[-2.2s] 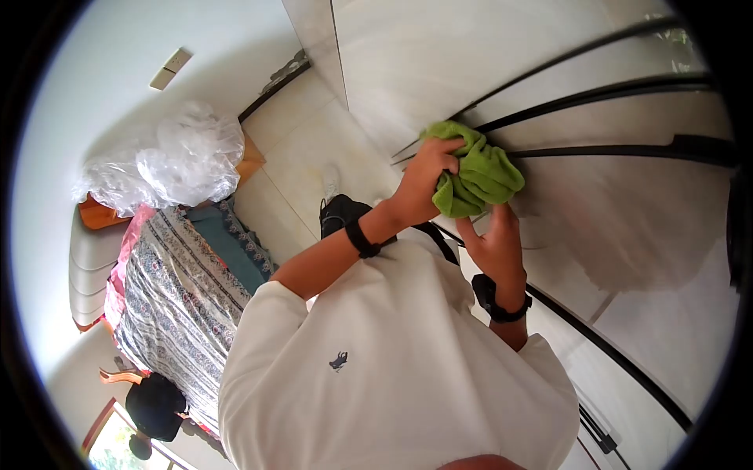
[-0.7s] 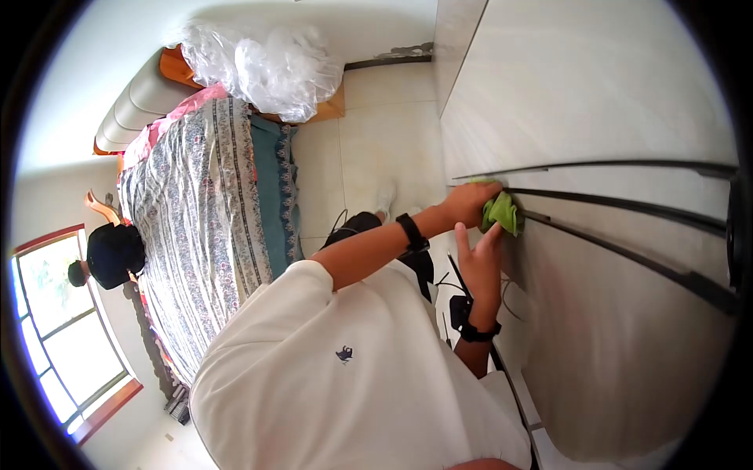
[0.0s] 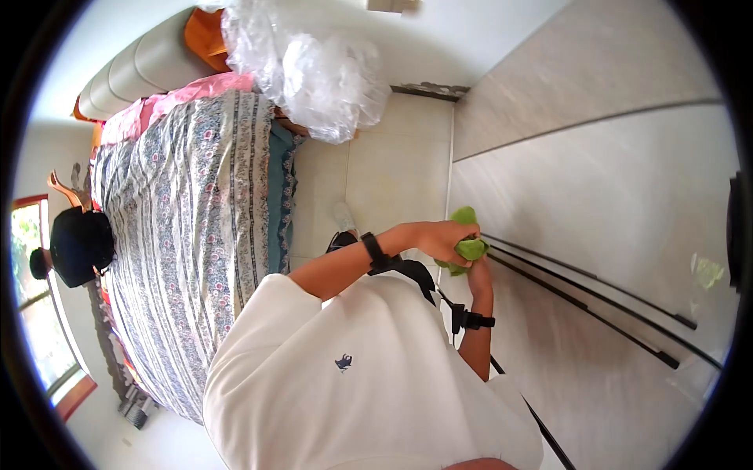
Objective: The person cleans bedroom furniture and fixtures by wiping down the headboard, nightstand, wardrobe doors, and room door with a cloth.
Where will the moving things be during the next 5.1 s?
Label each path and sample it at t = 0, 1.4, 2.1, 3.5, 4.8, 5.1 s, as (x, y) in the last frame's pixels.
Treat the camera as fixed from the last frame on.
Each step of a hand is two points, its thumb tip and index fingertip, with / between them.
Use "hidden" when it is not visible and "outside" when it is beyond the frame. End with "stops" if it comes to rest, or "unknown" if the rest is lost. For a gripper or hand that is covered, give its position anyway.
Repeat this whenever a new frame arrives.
green cleaning cloth: (467, 243) (189, 69) (228, 39) (225, 36) (240, 29) (248, 27)
large clear plastic bag: (312, 73) (312, 73) (292, 57) (292, 52) (280, 45) (277, 37)
left hand: (467, 261)/(477, 240) (196, 71)/(188, 69) (236, 40)/(234, 32) (228, 36)/(223, 25) (235, 22)/(244, 25) (243, 27)/(245, 28)
right hand: (475, 238)/(464, 233) (228, 28)/(214, 25) (222, 1)/outside (216, 5)/(217, 6) (214, 3)/(212, 1) (212, 5)/(208, 5)

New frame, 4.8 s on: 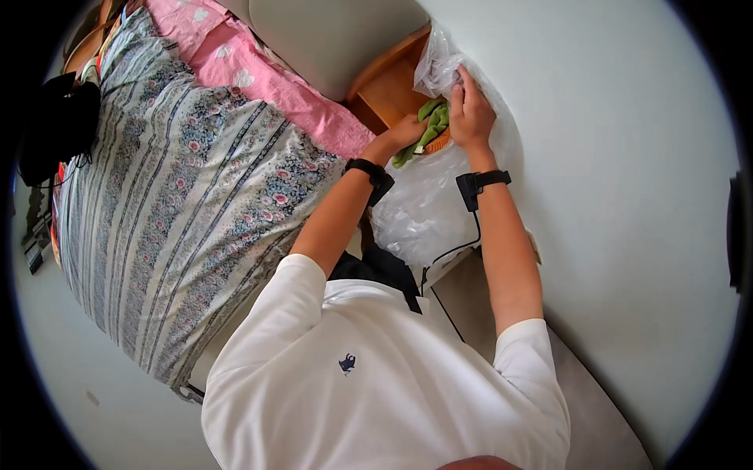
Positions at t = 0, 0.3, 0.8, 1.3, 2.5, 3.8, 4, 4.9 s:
green cleaning cloth: (427, 127) (434, 119) (434, 122) (434, 119) (390, 167) (349, 147) (360, 114) outside
large clear plastic bag: (433, 179) (441, 174) (441, 172) (443, 174) (438, 178) (434, 175) (450, 158) (450, 158)
left hand: (435, 115)/(435, 122) (431, 115)/(429, 112) (435, 111)/(435, 112) (432, 116)/(437, 107) (394, 153)/(400, 143) (358, 116)/(353, 100) (353, 96)/(354, 81) outside
right hand: (459, 84)/(459, 65) (453, 83)/(450, 70) (457, 78)/(453, 69) (459, 79)/(454, 72) (446, 90)/(444, 86) (428, 118)/(434, 114) (371, 129)/(381, 88) (307, 2)/outside

